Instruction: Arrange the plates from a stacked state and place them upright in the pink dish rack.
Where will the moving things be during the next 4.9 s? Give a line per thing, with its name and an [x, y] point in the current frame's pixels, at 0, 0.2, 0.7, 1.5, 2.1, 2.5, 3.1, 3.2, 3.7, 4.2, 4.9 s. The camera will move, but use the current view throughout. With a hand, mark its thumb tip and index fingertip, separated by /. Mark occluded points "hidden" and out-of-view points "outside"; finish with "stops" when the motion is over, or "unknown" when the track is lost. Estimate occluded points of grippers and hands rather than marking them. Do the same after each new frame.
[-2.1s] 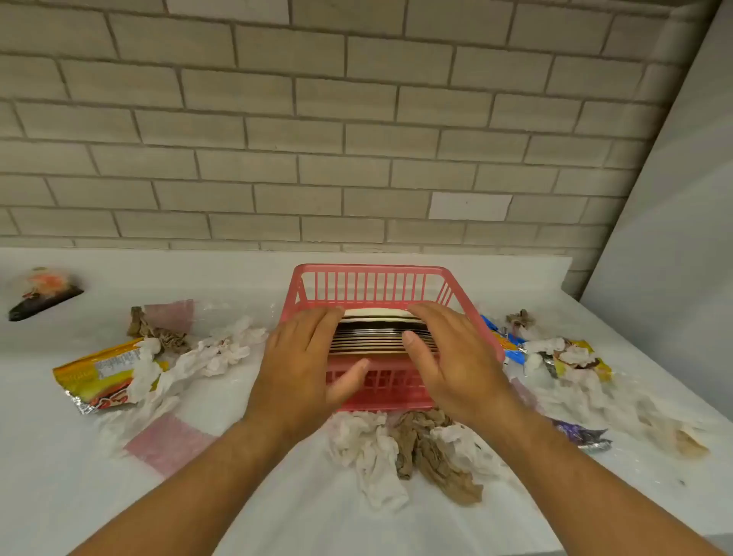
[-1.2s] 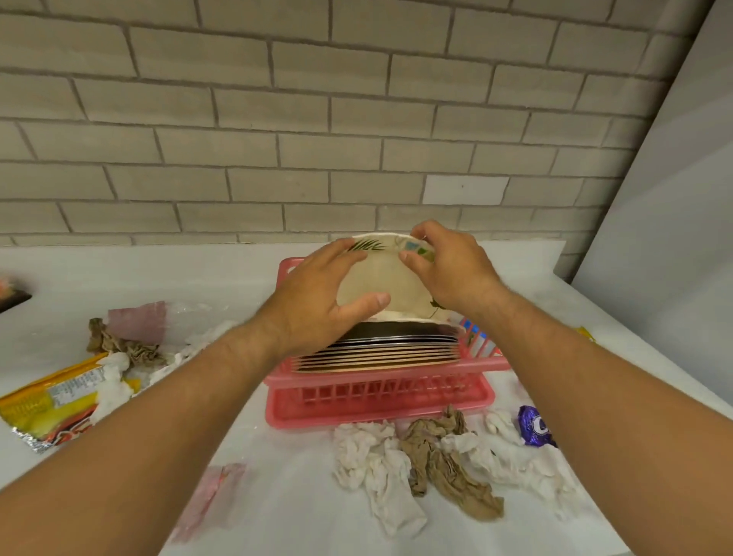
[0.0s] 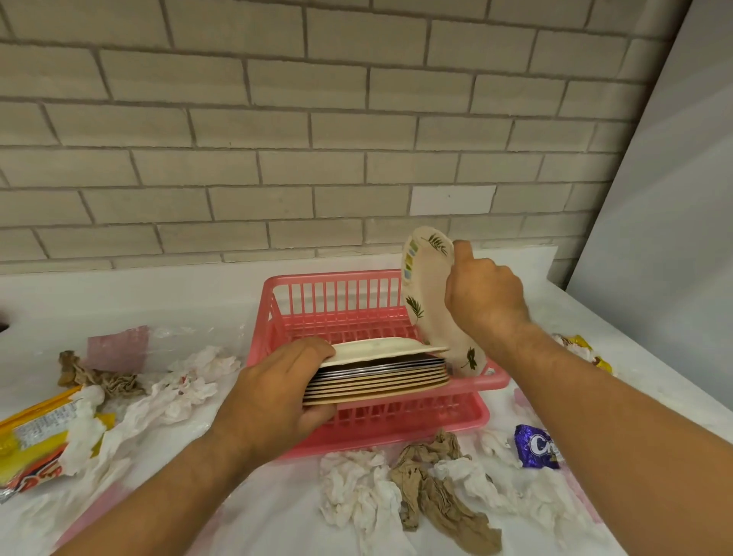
white leaf-patterned plate: [438, 300] [444, 303] [412, 289] stops
white leaf-patterned plate: [380, 350] [378, 350] [358, 350] [363, 279] [383, 295] [396, 304] [411, 311] [413, 294] [417, 280] [420, 303] [425, 311]
stack of tan plates: [376, 385] [375, 385] [360, 384] [326, 331] [336, 336] [343, 343] [319, 300] [308, 275] [283, 349] [275, 351] [277, 352]
left hand: [334, 413]/[334, 355] [333, 410]/[333, 354] [298, 406]/[295, 362] [308, 281]/[305, 257] [314, 296]/[297, 274] [316, 303]/[293, 291] [318, 248]/[307, 232] [300, 223]/[295, 206] [278, 294]/[304, 280] [284, 278]/[304, 275] [276, 281]/[297, 256]
right hand: [457, 277]/[458, 253] [476, 279]/[474, 243] [402, 289]/[414, 250] [366, 285]/[357, 290] [398, 293]/[393, 305] [411, 297]/[411, 302] [427, 281]/[418, 305] [439, 262]/[428, 286] [457, 252]/[448, 242] [442, 267]/[442, 246] [449, 294]/[454, 269]

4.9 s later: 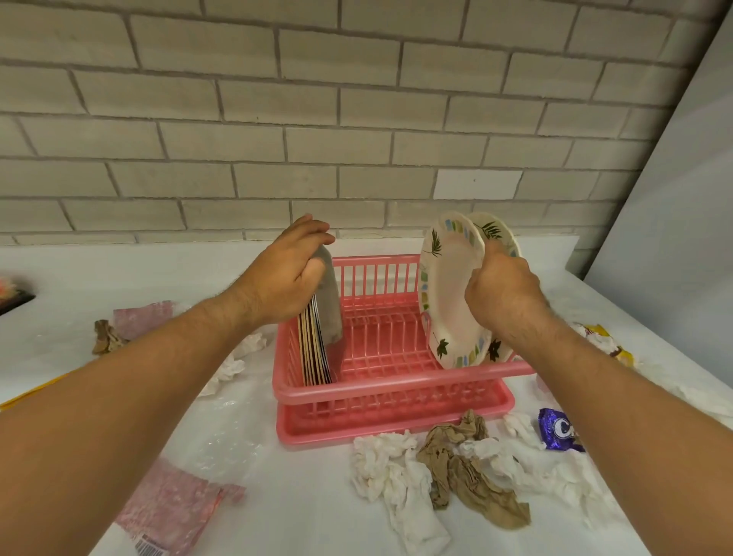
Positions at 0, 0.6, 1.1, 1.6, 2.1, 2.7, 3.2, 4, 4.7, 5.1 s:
white leaf-patterned plate: [456, 292] [457, 304] [482, 278] stops
steel plate: [329, 300] [331, 304] [330, 298] [345, 288] [432, 259] [444, 299] [442, 299] [454, 285] stops
steel plate: hidden hidden hidden [334, 301] [342, 303] [336, 309] [334, 309] [340, 311] [344, 302] [352, 294]
left hand: [313, 257]/[332, 234] [328, 256]/[325, 225] [325, 240]/[327, 219] [325, 243]/[338, 228] [330, 245]/[331, 220] [321, 242]/[324, 219] [319, 238]/[322, 217] [323, 245]/[331, 229] stops
right hand: [482, 276]/[487, 252] [429, 237]/[450, 228] [333, 288]/[328, 270] [358, 268]/[358, 246] [454, 237]/[455, 212] [473, 290]/[467, 229] [472, 292]/[465, 231] [334, 288]/[331, 273] [339, 286]/[337, 275] [368, 292]/[364, 267]

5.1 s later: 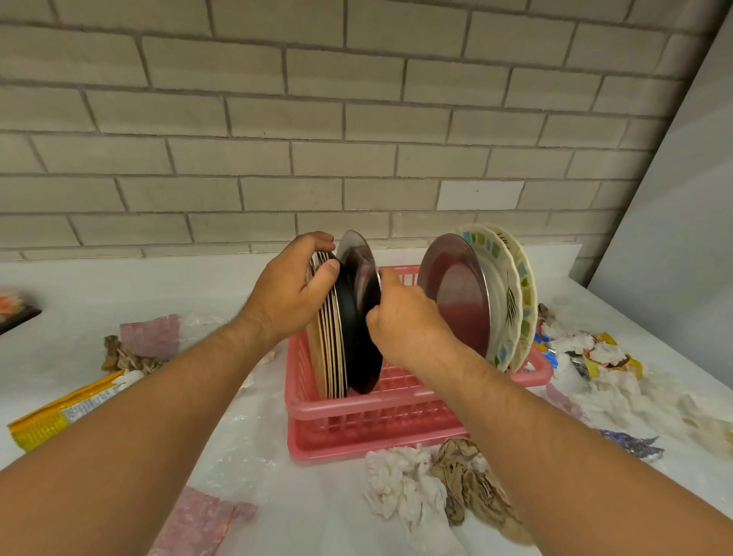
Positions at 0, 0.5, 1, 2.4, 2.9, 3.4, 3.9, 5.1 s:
steel plate: [363, 307] [432, 268] [436, 311] [440, 312] [449, 292] stops
steel plate: [348, 321] [351, 317] [353, 319] [355, 316] [355, 316] [356, 316] [388, 307] [412, 298]
left hand: [333, 258]/[337, 243] [338, 261]/[338, 243] [336, 260]/[337, 241] [330, 257]/[341, 242] [339, 264]/[350, 244] [347, 261]/[346, 229] [332, 266]/[341, 250] [332, 268]/[344, 251]
right hand: [379, 306]/[374, 280] [451, 260]/[449, 225] [452, 307]/[445, 254] [394, 267]/[405, 251] [349, 311]/[347, 283] [354, 314]/[350, 303] [411, 259]/[415, 251] [427, 258]/[424, 224]

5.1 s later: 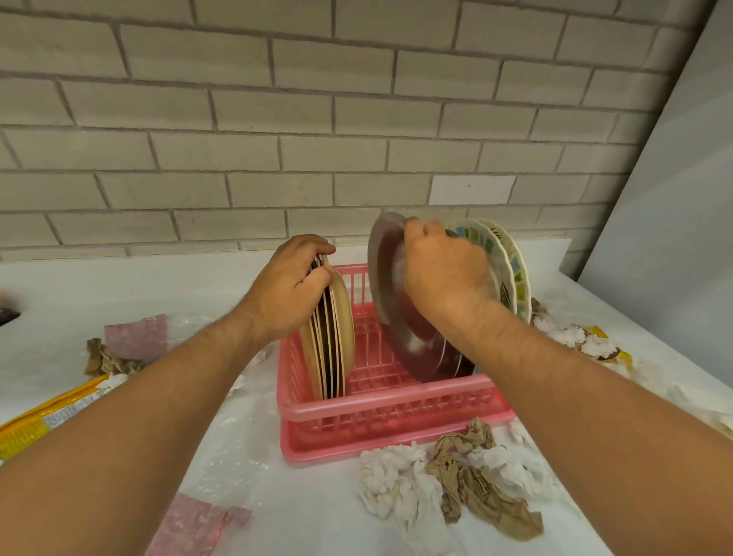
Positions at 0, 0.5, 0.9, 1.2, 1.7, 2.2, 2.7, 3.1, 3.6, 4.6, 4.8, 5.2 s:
steel plate: [405, 296] [409, 308] [418, 309] [417, 309] [420, 301] stops
tan plate: [344, 324] [345, 325] [345, 326] [345, 326] [345, 329] [355, 319] [386, 306] [389, 316] [393, 309] [400, 323] [413, 314] [413, 314]
right hand: [420, 254]/[416, 219] [423, 273]/[419, 237] [446, 266]/[433, 242] [417, 269]/[428, 239] [344, 279]/[342, 277] [370, 296]/[370, 285] [403, 288]/[392, 246] [414, 283]/[400, 251] [412, 277]/[403, 243] [370, 271]/[384, 257] [337, 283]/[349, 276] [355, 295]/[359, 303]

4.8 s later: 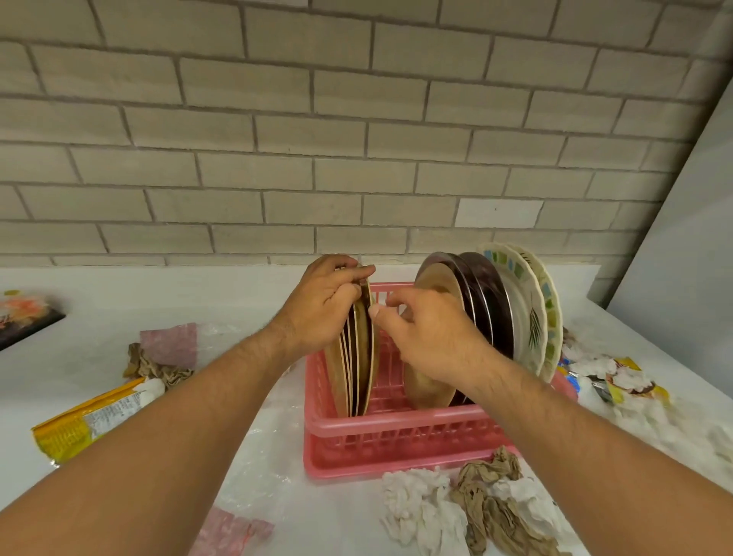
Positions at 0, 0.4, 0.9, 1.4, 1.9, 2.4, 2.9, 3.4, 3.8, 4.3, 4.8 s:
tan plate: [368, 342] [374, 333] [417, 288] [414, 335] [418, 338] [419, 339] [440, 338] stops
tan plate: hidden hidden hidden hidden hidden [363, 347] [366, 345] [389, 285] [397, 328] [409, 339] [415, 339]
left hand: [350, 282]/[372, 267] [357, 282]/[365, 254] [352, 284]/[365, 272] [350, 284]/[364, 270] [355, 283]/[368, 267] [352, 282]/[360, 260] [356, 279]/[367, 267] [351, 283]/[360, 269] [357, 285]/[365, 270] stops
right hand: [370, 301]/[379, 295] [386, 313]/[389, 321] [448, 267]/[449, 252] [436, 327]/[429, 300] [449, 356]/[446, 318] [439, 318]/[444, 284] [365, 319]/[367, 298] [420, 261]/[422, 250] [425, 317]/[419, 287] [440, 335]/[427, 300] [441, 324]/[433, 297]

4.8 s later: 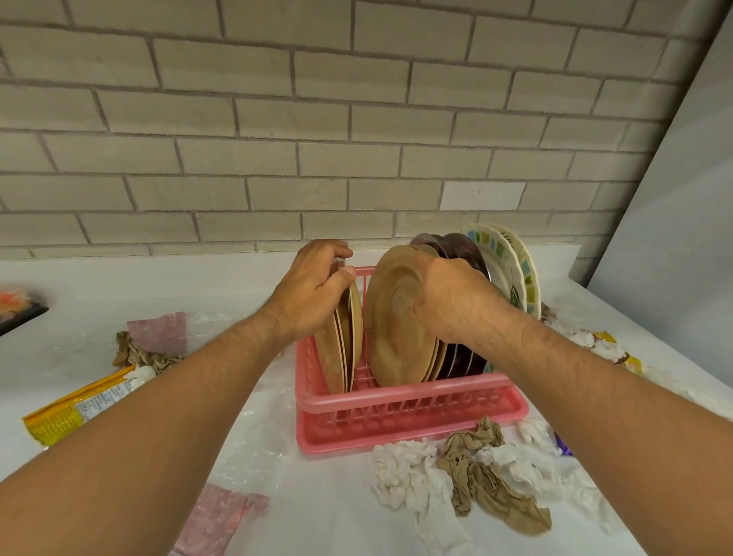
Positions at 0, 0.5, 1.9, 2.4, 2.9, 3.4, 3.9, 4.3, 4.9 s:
tan plate: [356, 326] [356, 328] [377, 319] stops
left hand: [346, 266]/[354, 251] [340, 264]/[356, 249] [335, 266]/[330, 240] stops
right hand: [426, 302]/[418, 276] [350, 290]/[359, 287] [396, 310]/[397, 312] [390, 298]/[396, 304] [371, 304]/[396, 313] [383, 281]/[406, 295] [393, 281]/[408, 264] [427, 302]/[418, 311] [410, 351]/[415, 375]

